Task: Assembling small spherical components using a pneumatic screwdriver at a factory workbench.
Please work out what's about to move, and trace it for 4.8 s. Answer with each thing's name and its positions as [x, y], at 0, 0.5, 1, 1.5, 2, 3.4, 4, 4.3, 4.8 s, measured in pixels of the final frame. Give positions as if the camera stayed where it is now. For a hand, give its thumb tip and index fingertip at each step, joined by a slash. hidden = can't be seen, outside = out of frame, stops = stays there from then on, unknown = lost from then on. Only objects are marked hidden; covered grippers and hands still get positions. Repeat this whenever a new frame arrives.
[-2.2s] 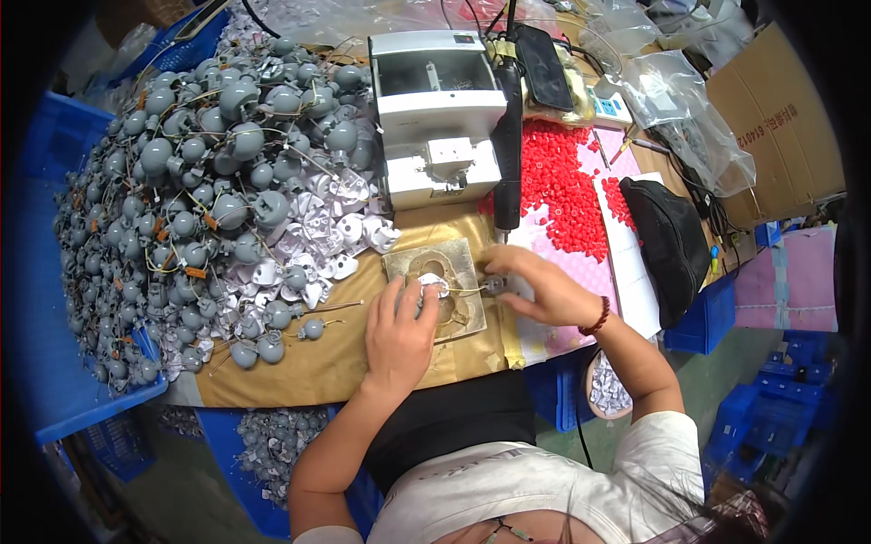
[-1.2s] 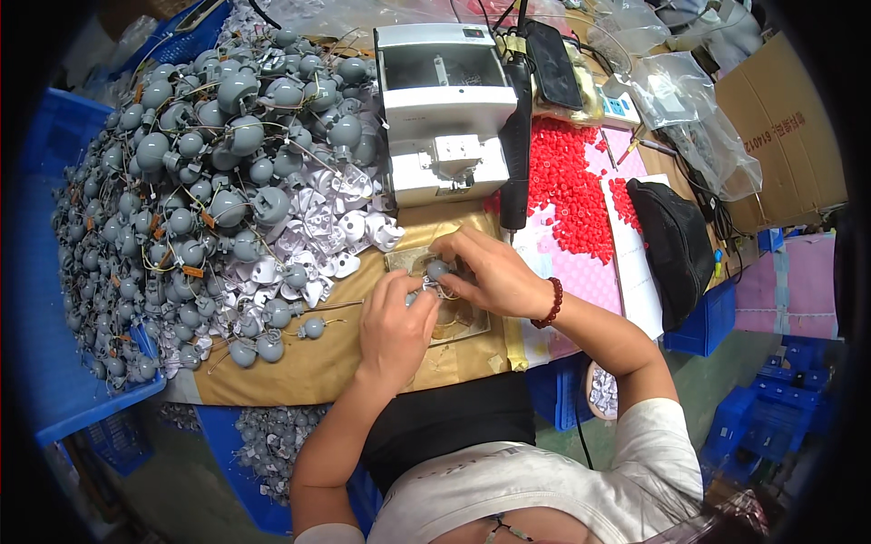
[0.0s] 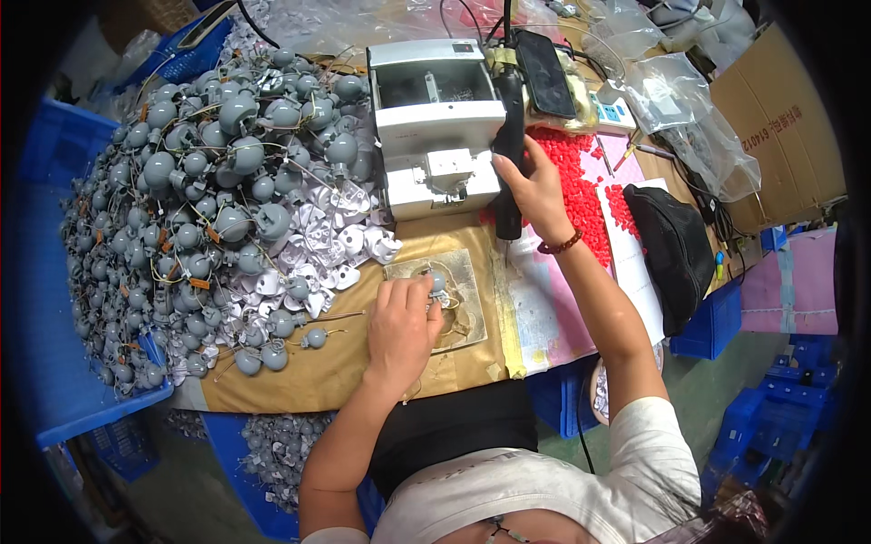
black powered screwdriver: [509, 152] [520, 71] [489, 161] [502, 197] [512, 214] [533, 154] [510, 159] stops
left hand: [433, 308]/[428, 283] [430, 307]/[426, 284] [431, 309]/[425, 284] [431, 308]/[425, 284] [431, 309]/[426, 285] [433, 308]/[425, 281] [430, 310]/[425, 289] [433, 308]/[428, 287] [315, 465]/[312, 447]
right hand: [495, 164]/[514, 130] [445, 92]/[474, 58] [412, 247]/[425, 178] [414, 277]/[422, 217] [427, 280]/[433, 189] [506, 176]/[521, 150] [424, 249]/[421, 257] [432, 226]/[425, 236] [533, 216]/[527, 212]

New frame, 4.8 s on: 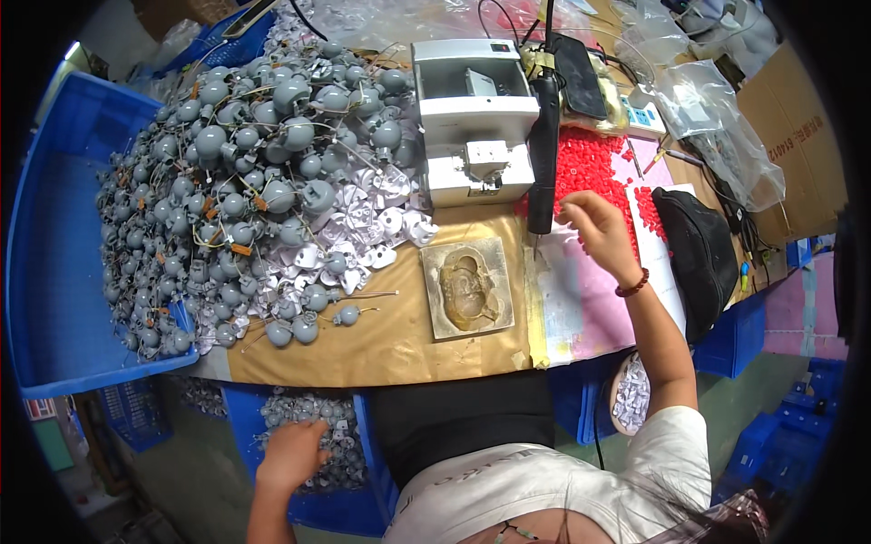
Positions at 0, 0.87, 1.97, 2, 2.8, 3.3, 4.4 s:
gray ball component with strings: hidden hidden hidden hidden hidden [412, 292] [441, 334]
left hand: [333, 439]/[333, 421] [385, 270]/[387, 257] [466, 297]/[468, 278] [467, 299]/[469, 279] [436, 224]/[429, 190] [379, 235]/[353, 195] [455, 336]/[449, 310]
right hand: [564, 210]/[558, 205] [562, 235]/[559, 227] [481, 282]/[491, 274] [483, 282]/[492, 274] [474, 299]/[469, 285] [509, 256]/[504, 234] [488, 303]/[474, 289]

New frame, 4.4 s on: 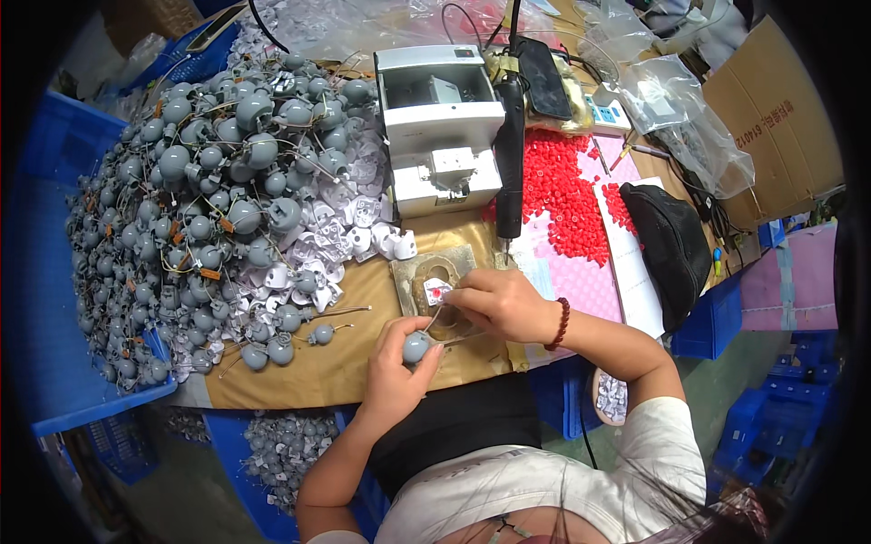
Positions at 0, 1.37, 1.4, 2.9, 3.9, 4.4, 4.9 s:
black powered screwdriver: [510, 156] [510, 156] [510, 156] [510, 156] [552, 108] [535, 44] [465, 104]
gray ball component with strings: [416, 347] hidden hidden [441, 272] [428, 281] [434, 283] [442, 288]
left hand: [431, 348]/[422, 322] [431, 321]/[436, 291] [431, 320]/[436, 291] [434, 302]/[429, 276] [429, 291]/[421, 264] [432, 303]/[426, 279] [440, 300]/[433, 279]
right hand: [461, 312]/[446, 299] [473, 311]/[452, 297] [481, 305]/[459, 290] [442, 279]/[436, 236] [485, 141]/[513, 86] [450, 84]/[479, 68] [417, 164]/[428, 115]

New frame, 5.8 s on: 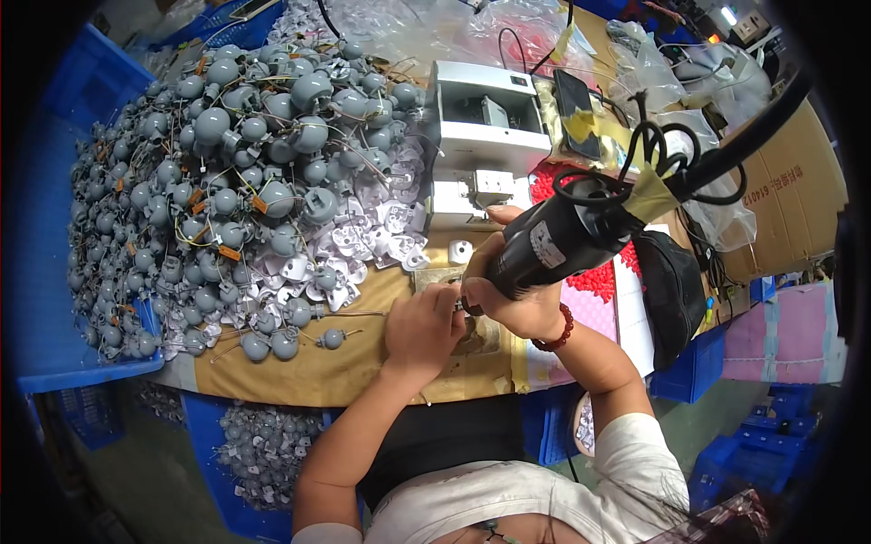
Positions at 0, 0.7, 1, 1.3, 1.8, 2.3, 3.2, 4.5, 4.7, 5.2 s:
black powered screwdriver: [547, 245] [558, 317] [559, 279] [568, 191] [540, 181] stops
gray ball component with strings: [459, 301] [464, 290] [464, 291] [462, 291] [460, 298] [360, 406] hidden hidden hidden hidden
small white plastic shell: [460, 252] [460, 252] [460, 252] [460, 252] [460, 252] [460, 252] [479, 262] [447, 307] stops
left hand: [454, 316]/[454, 291] [465, 323]/[459, 292] [461, 317]/[456, 289] [460, 313]/[454, 289] [453, 319]/[453, 296] [346, 425]/[347, 404] [468, 276]/[469, 262] [335, 110]/[340, 100] [344, 65]/[346, 63] [472, 331]/[483, 330]
right hand: [464, 290]/[490, 200] [475, 321]/[499, 276] [480, 294]/[494, 245] [554, 202]/[565, 182] [457, 263]/[452, 262] [495, 280]/[485, 275] [549, 257]/[546, 247] [458, 326]/[455, 312] [460, 324]/[457, 303] [491, 351]/[477, 311]

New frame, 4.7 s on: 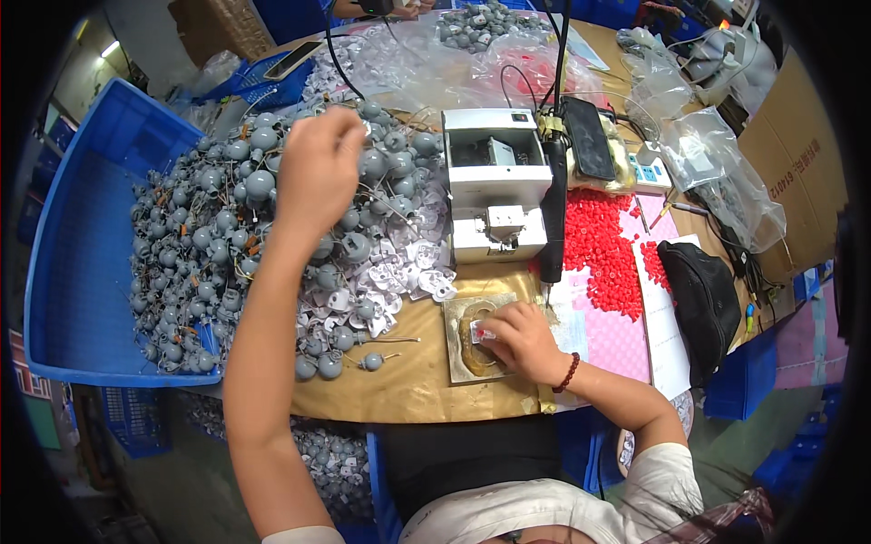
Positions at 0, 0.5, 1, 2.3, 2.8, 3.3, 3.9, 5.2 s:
black powered screwdriver: [553, 208] [553, 208] [553, 208] [553, 208] [553, 208] [553, 208] [553, 208] [571, 199]
gray ball component with strings: hidden [459, 397] [462, 387] [541, 311] [522, 312] [498, 327] [488, 317] [487, 319]
left hand: [359, 133]/[360, 130] [480, 347]/[492, 347] [476, 385]/[472, 373] [478, 360]/[485, 332] [478, 358]/[483, 334] [477, 356]/[481, 337] [476, 358]/[480, 339] [482, 340]/[481, 321]
right hand: [488, 347]/[484, 328] [501, 366]/[485, 330] [504, 354]/[491, 339] [537, 327]/[527, 307] [520, 310]/[520, 296] [506, 335]/[501, 317] [490, 331]/[494, 306] [557, 214]/[586, 184]

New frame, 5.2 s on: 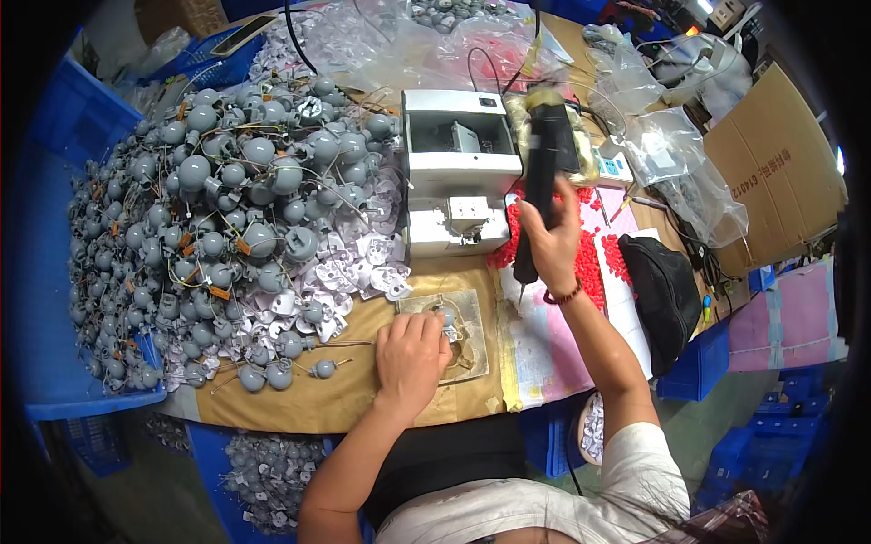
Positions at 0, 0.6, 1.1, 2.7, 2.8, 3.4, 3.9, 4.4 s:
black powered screwdriver: [538, 190] [498, 123] [521, 240] [524, 214] stops
gray ball component with strings: [445, 318] [444, 318] [443, 327] [419, 319] [423, 321] [443, 327] [448, 323] [450, 318]
left hand: [440, 341]/[440, 321] [440, 341]/[437, 320] [443, 340]/[433, 325] [416, 342]/[409, 318] [417, 343]/[411, 318] [429, 344]/[426, 327] [441, 343]/[437, 325] [437, 340]/[442, 318]
right hand: [522, 206]/[553, 175] [447, 148]/[470, 120] [442, 293]/[460, 255] [606, 306]/[604, 289] [644, 346]/[644, 345] [464, 326]/[463, 301] [449, 291]/[444, 293] [464, 272]/[454, 278]

